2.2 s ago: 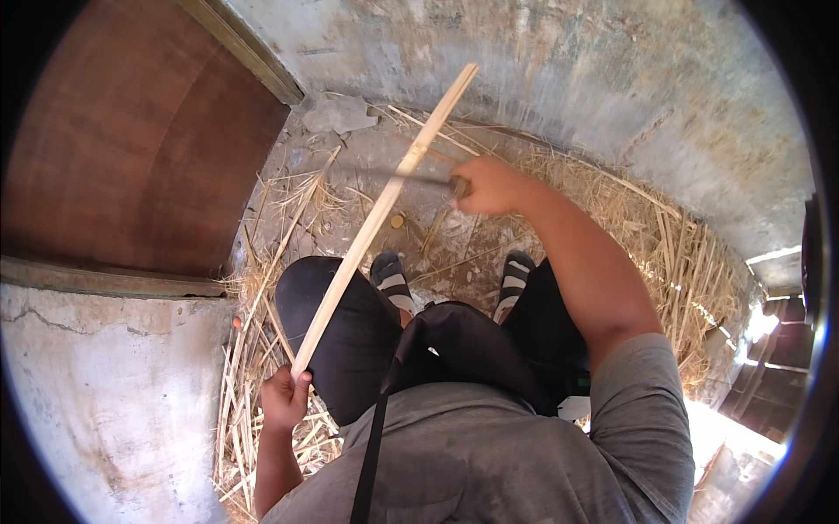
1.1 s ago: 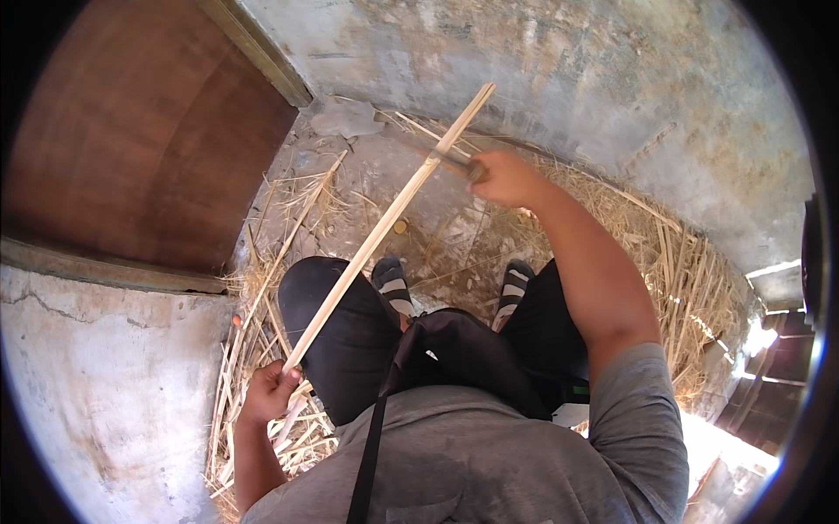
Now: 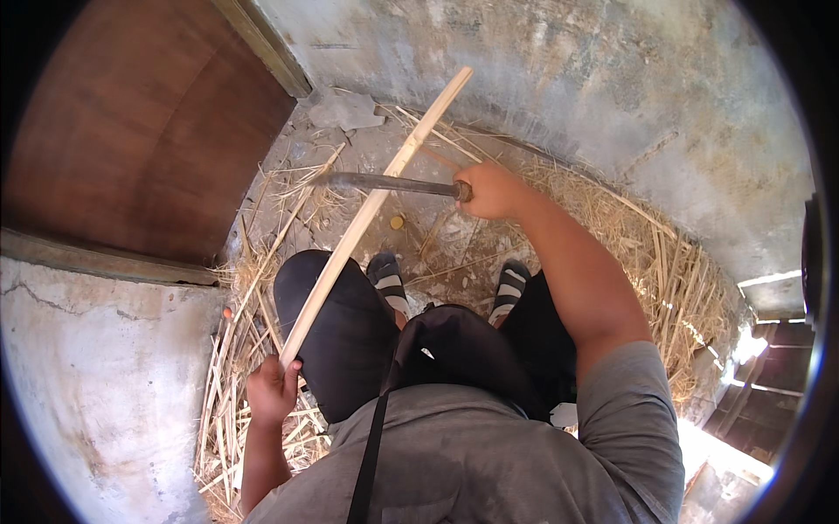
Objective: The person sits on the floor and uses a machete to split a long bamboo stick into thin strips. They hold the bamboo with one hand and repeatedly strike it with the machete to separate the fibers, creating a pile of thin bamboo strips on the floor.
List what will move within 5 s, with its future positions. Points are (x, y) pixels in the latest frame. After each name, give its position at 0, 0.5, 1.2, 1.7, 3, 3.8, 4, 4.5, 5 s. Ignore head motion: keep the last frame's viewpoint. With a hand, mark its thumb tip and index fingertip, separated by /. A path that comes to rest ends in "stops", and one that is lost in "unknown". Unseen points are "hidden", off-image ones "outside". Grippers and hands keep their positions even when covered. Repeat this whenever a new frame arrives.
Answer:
long pale bamboo strip: (370, 208) (384, 215) (378, 197) (380, 195) (379, 212) (375, 232) (377, 213) (380, 203) (369, 204)
machete with wooden handle: (404, 185) (414, 164) (387, 185) (401, 168) (435, 152) (475, 131) (439, 131) (442, 124) (442, 125)
right hand: (462, 206)/(458, 195) (465, 196)/(460, 180) (453, 202)/(450, 187) (462, 196)/(458, 183) (472, 196)/(465, 184) (504, 171)/(508, 157) (488, 179)/(488, 163) (483, 173)/(481, 158) (474, 174)/(474, 158)

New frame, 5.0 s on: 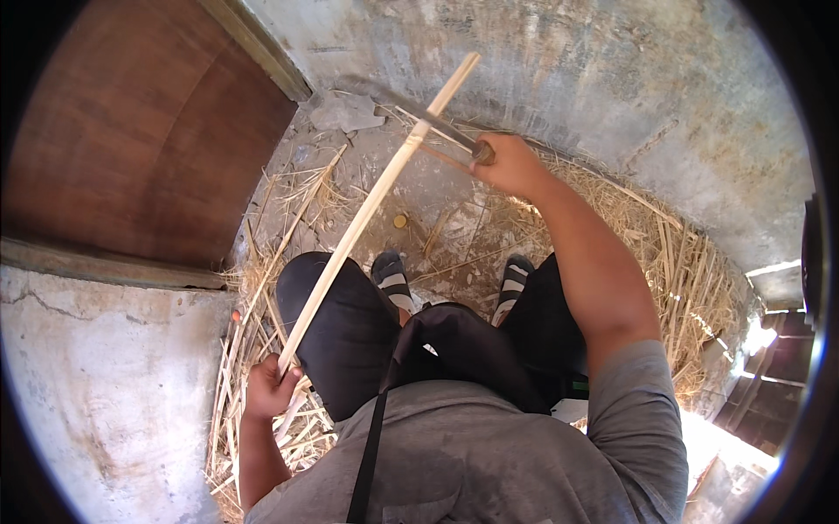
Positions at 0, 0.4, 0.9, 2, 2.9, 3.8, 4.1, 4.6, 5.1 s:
long pale bamboo strip: (370, 206) (369, 215) (374, 214) (390, 211) (397, 209) (384, 208) (376, 206) (380, 214) (377, 221)
machete with wooden handle: (438, 124) (434, 141) (422, 134) (370, 239) (384, 226) (434, 135) (409, 157) (436, 129) (466, 129)
right hand: (471, 172)/(471, 156) (464, 189)/(464, 173) (470, 177)/(474, 164) (444, 225)/(441, 205) (456, 219)/(451, 200) (471, 180)/(475, 154) (454, 197)/(462, 182) (479, 166)/(480, 155) (494, 162)/(493, 153)

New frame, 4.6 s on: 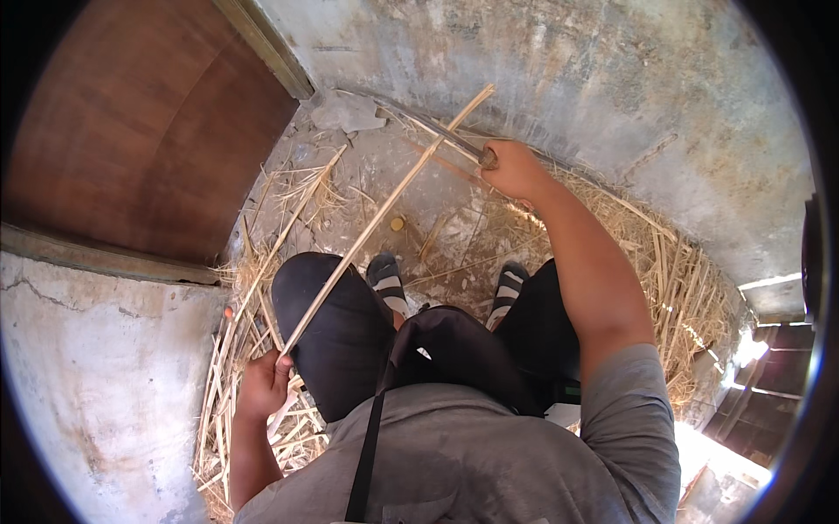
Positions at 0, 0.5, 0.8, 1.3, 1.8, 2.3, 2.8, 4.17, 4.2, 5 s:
long pale bamboo strip: (379, 215) (375, 221) (374, 213) (396, 211) (387, 224) (394, 201) (397, 202) (392, 204) (390, 200) (382, 195)
machete with wooden handle: (438, 132) (468, 134) (458, 138) (437, 106) (470, 103) (476, 83) (375, 218) (399, 182) (398, 179) (387, 208)
left hand: (290, 355)/(283, 370) (279, 360)/(274, 376) (277, 359)/(277, 380) (306, 342)/(293, 362) (296, 390)/(279, 372) (294, 379)/(294, 382) (301, 368)/(295, 374) (301, 361)/(292, 370) stops
right hand: (480, 170)/(480, 160) (495, 168)/(493, 158) (488, 173)/(489, 160) (445, 177)/(448, 174) (450, 151)/(446, 150) (468, 131)/(483, 115) (429, 234)/(429, 216) (464, 212)/(460, 199) (459, 212)/(455, 199) (453, 211)/(443, 202)

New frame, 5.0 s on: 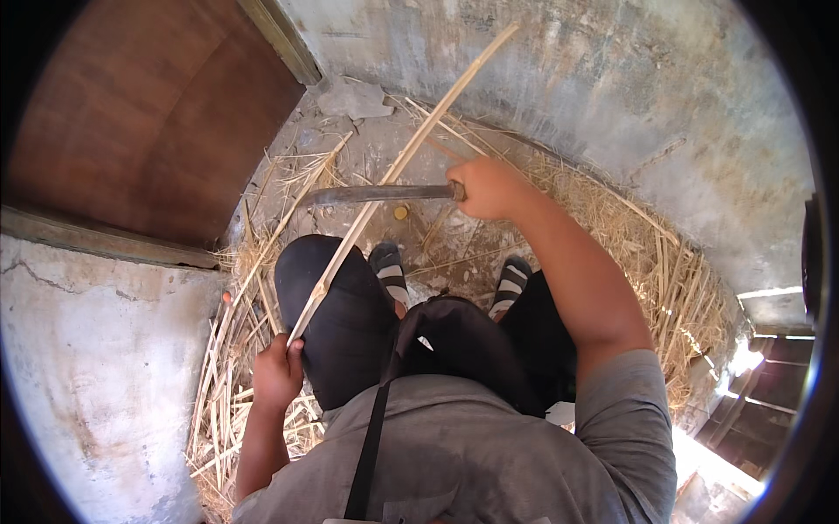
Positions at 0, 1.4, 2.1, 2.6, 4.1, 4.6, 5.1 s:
long pale bamboo strip: (389, 179) (397, 173) (407, 185) (396, 164) (397, 194) (395, 179) (391, 185)
machete with wooden handle: (395, 193) (432, 151) (411, 158) (382, 193) (422, 176) (429, 145) (438, 139)
left hand: (299, 340)/(291, 348) (295, 335)/(287, 338) (294, 335)/(284, 343) (293, 332)/(285, 341) (278, 349)/(270, 359) (281, 348)/(273, 359) (280, 345)/(273, 353)
right hand: (461, 199)/(451, 190) (476, 194)/(469, 179) (477, 183)/(468, 164) (460, 193)/(455, 182) (466, 201)/(459, 181) (476, 184)/(474, 174) (491, 172)/(486, 161)

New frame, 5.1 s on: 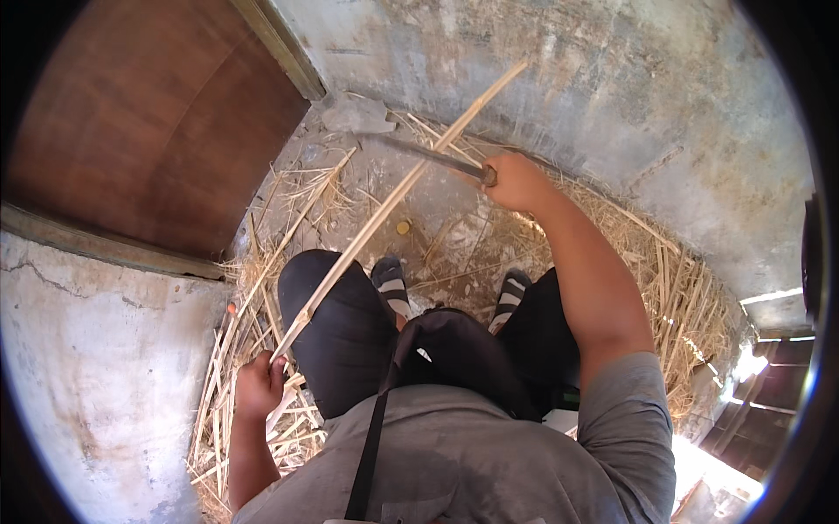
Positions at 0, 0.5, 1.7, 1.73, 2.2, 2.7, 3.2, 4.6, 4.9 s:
long pale bamboo strip: (391, 202) (385, 212) (384, 212) (385, 215) (394, 211) (380, 182) (400, 206) (400, 195) (406, 203)
machete with wooden handle: (435, 156) (431, 151) (479, 135) (499, 139) (471, 108) (371, 231) (382, 233) (451, 149) (385, 234)
left hand: (283, 357)/(276, 364) (272, 370)/(266, 376) (264, 372)/(261, 377) (263, 371)/(261, 376) (272, 367)/(267, 376) (312, 371)/(297, 375) (312, 373)/(297, 387) stops
right hand: (488, 187)/(483, 176) (484, 192)/(479, 178) (500, 167)/(507, 154) (511, 158)/(519, 149) (494, 160)/(503, 152) (440, 231)/(433, 215) (447, 231)/(439, 216) (477, 190)/(475, 170) (459, 226)/(449, 201)

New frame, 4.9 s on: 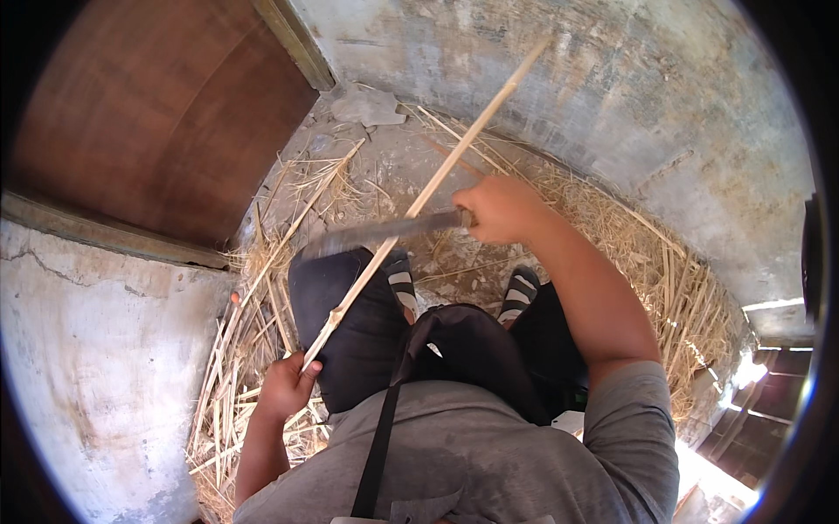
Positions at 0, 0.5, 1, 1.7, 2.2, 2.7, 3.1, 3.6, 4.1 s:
long pale bamboo strip: (422, 198) (425, 182) (434, 203) (404, 194) (401, 188) (416, 207) (399, 196) (395, 193) (403, 198)
machete with wooden handle: (400, 228) (401, 223) (518, 87) (464, 100) (443, 153) (463, 147) (443, 150) (452, 147) (425, 173)
left hand: (321, 363)/(306, 373) (319, 363)/(304, 375) (295, 382)/(278, 385) (311, 357)/(298, 353) (309, 350)/(298, 364) stops
right hand: (475, 224)/(467, 198) (477, 217)/(470, 197) (492, 153)/(488, 146) (472, 176)/(470, 161) (475, 195)/(477, 182) (487, 190)/(490, 176) (483, 199)/(488, 187) (485, 194)/(486, 175) (480, 201)/(482, 180)

